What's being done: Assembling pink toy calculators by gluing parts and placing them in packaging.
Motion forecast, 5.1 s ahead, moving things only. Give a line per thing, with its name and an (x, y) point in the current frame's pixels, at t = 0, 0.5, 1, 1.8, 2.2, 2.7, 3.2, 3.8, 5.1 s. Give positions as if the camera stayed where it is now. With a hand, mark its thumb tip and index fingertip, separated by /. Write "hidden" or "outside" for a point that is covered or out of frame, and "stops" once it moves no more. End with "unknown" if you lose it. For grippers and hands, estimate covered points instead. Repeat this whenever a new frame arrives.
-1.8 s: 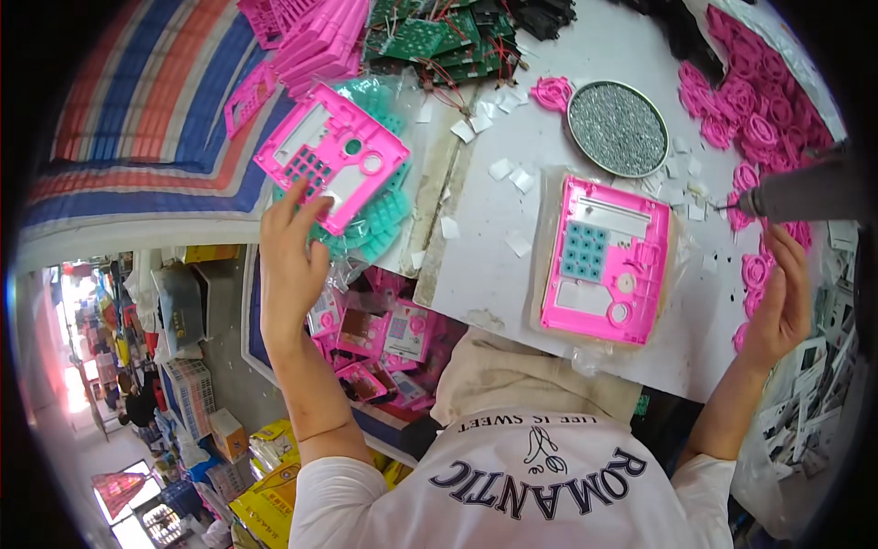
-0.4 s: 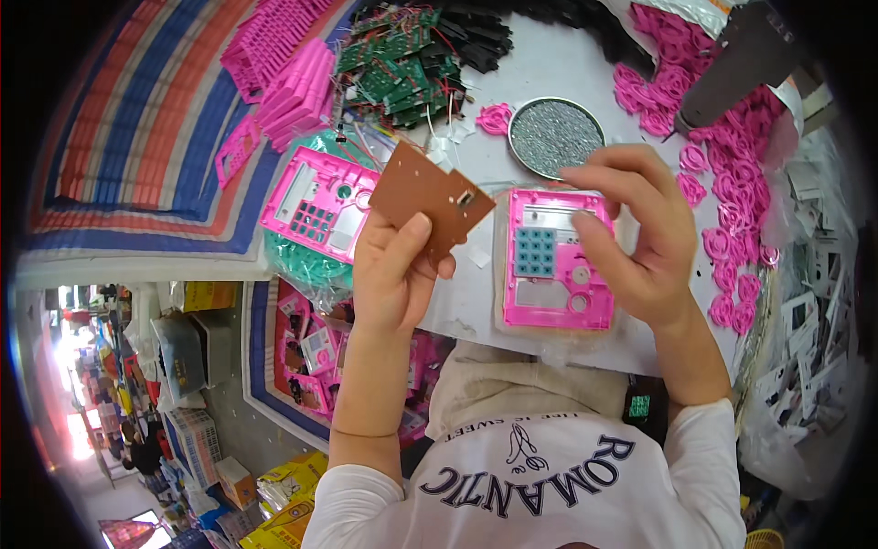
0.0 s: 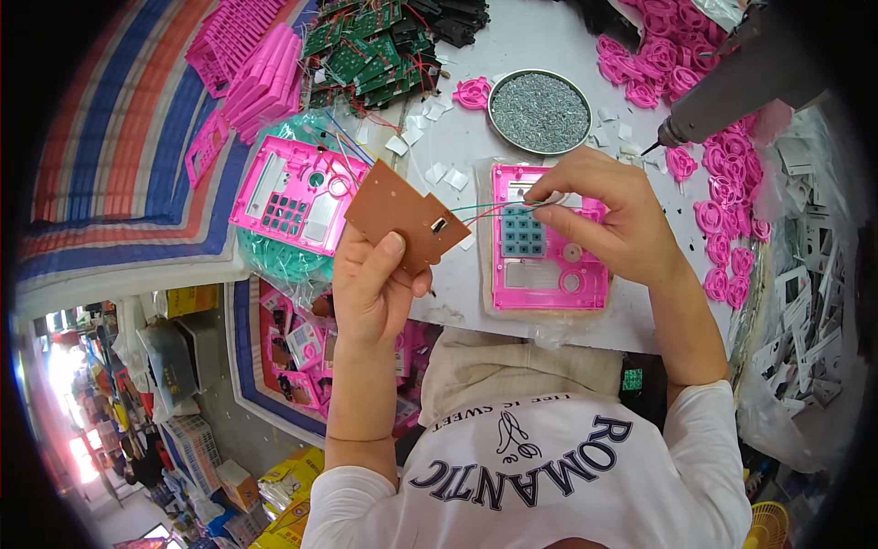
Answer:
brown circuit board with wires: (406, 220) (425, 228) (416, 243) (519, 368) (546, 243) (527, 229) stops
gray electric screwdriver: (741, 85) (741, 85) (741, 85) (741, 85) (741, 85) (741, 85) (741, 85) (741, 85) (643, 128)
left hand: (388, 237)/(392, 197) (407, 244)/(410, 192) (405, 259)/(414, 230) (521, 376)/(535, 351) (522, 346)/(502, 268) (516, 398)/(526, 322) (529, 307)/(520, 247) (540, 103)/(530, 100) (539, 256)/(534, 248)
right hand: (550, 215)/(539, 196) (554, 150)/(526, 166) (534, 272)/(548, 314) (609, 373)/(600, 292) (555, 233)/(540, 211) (530, 218)/(531, 184) (547, 243)/(538, 201) (538, 282)/(527, 225) (690, 98)/(649, 60)

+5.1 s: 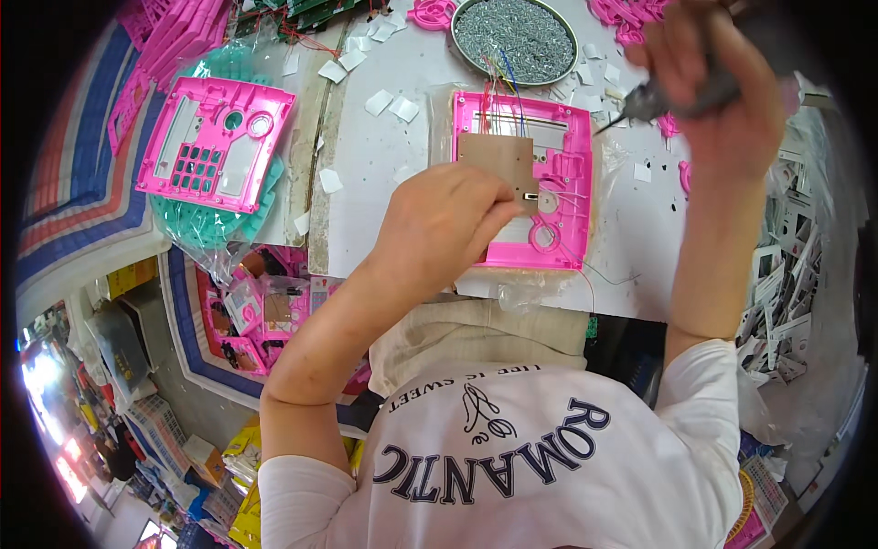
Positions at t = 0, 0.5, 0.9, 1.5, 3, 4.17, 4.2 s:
gray electric screwdriver: (713, 75) (720, 215) (713, 139) (676, 89) (686, 175) (638, 78) (637, 73)
left hand: (510, 206)/(504, 196) (513, 231)/(510, 216) (462, 176)/(473, 150) (494, 199)/(495, 185) (490, 18)/(477, 23) (490, 238)/(478, 213) (491, 238)/(479, 213)
right hand: (752, 63)/(710, 3) (722, 252)/(677, 165) (642, 128)/(614, 87) (586, 106)/(583, 84) (554, 196)/(556, 161) (501, 89)/(503, 92) (489, 88)/(500, 95)

